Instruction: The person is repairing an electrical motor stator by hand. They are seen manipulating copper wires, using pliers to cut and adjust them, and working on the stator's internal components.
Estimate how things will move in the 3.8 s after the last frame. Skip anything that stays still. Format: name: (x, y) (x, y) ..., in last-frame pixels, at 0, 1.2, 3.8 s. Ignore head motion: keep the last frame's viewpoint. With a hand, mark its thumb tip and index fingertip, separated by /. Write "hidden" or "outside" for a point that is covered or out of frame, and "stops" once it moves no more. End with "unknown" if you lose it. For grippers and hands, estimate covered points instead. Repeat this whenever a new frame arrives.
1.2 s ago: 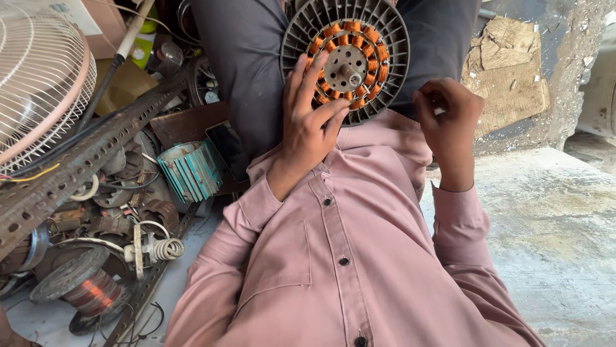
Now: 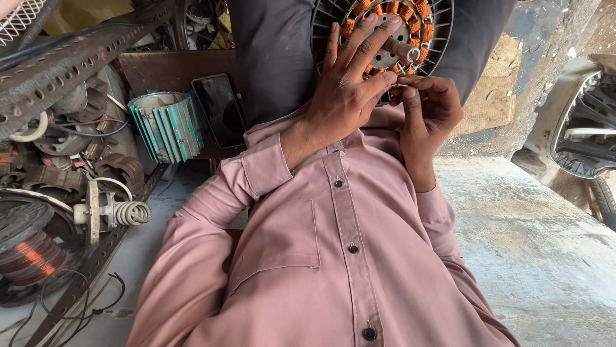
motor stator with copper coils in black round housing: (384, 37) (391, 33) (389, 25)
left hand: (393, 82)/(390, 81) (389, 84)/(383, 87) (399, 70)/(394, 70)
right hand: (410, 86)/(416, 86) (407, 85)/(410, 83) outside

